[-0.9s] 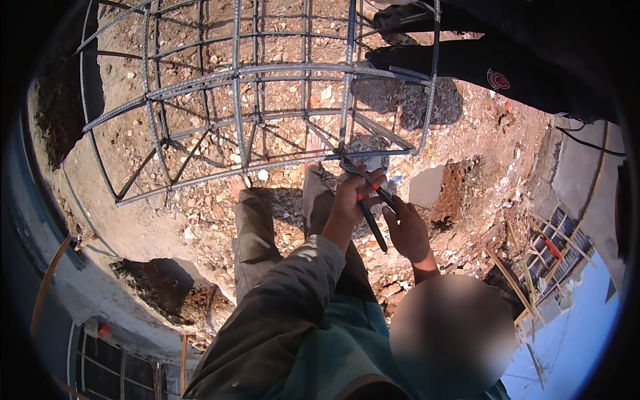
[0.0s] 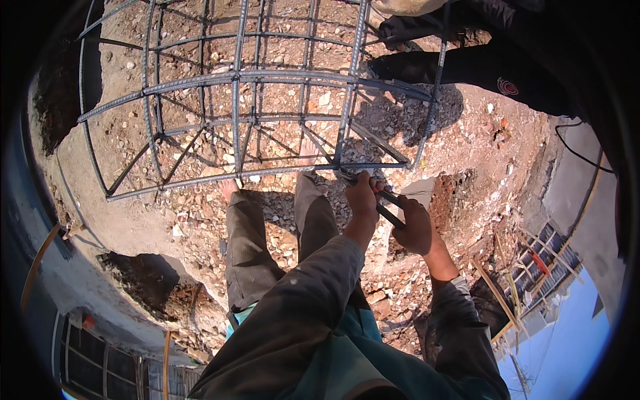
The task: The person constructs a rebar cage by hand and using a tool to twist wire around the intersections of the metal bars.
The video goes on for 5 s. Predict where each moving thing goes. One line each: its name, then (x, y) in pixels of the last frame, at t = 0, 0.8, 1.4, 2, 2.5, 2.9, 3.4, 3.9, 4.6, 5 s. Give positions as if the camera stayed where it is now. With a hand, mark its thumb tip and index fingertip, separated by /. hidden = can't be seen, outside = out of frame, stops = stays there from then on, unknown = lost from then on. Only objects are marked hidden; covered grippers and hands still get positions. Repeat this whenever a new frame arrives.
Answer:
black pincers with red-trimmed handles: (374, 196) (354, 209) (374, 195) (348, 208) (357, 205) (339, 206) (353, 204) (328, 220) (180, 357) (175, 269)
thin tie wire: hidden hidden hidden hidden hidden hidden hidden hidden (128, 349) (165, 341)
left hand: (365, 170)/(367, 177) (360, 190)/(360, 191) (374, 178)/(374, 181) (355, 194)/(352, 197) (359, 187)/(359, 191) (343, 196)/(341, 197) (354, 187)/(352, 192) (332, 216)/(334, 220) (128, 349)/(118, 349) (154, 309)/(157, 305)
right hand: (397, 226)/(400, 196) (368, 242)/(351, 239) (384, 232)/(403, 200) (344, 248)/(333, 236) (359, 243)/(380, 220) (335, 244)/(333, 239) (364, 229)/(360, 226) (322, 272)/(329, 247) (183, 372)/(148, 341) (158, 274)/(157, 254)

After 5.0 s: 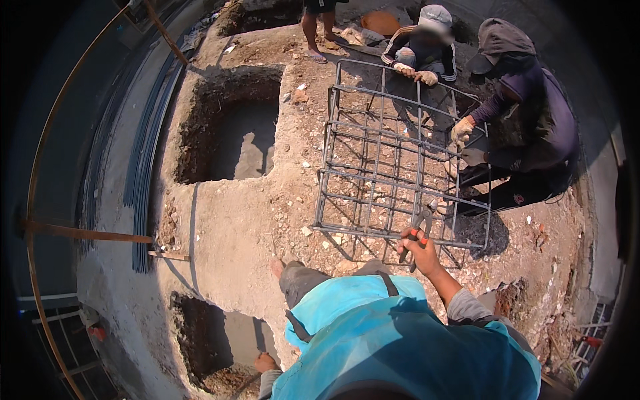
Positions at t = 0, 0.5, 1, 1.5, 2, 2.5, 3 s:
black pincers with red-trimmed handles: (418, 235) (355, 272) (336, 260) (349, 233) (325, 266) (345, 261) (340, 278)
thin tie wire: (250, 380) (145, 249) (160, 209) (218, 129) (265, 98) (307, 76) (341, 62)
left hand: (260, 347)/(262, 346) (154, 252)/(158, 255) (173, 211)/(173, 216) (217, 132)/(215, 135) (300, 60)/(298, 63) (341, 57)/(336, 56) (344, 59)/(339, 64)
right hand: (404, 240)/(402, 234) (344, 283)/(349, 285) (326, 264)/(328, 270) (336, 230)/(338, 235) (320, 253)/(318, 262) (342, 250)/(340, 256) (339, 269)/(335, 275)

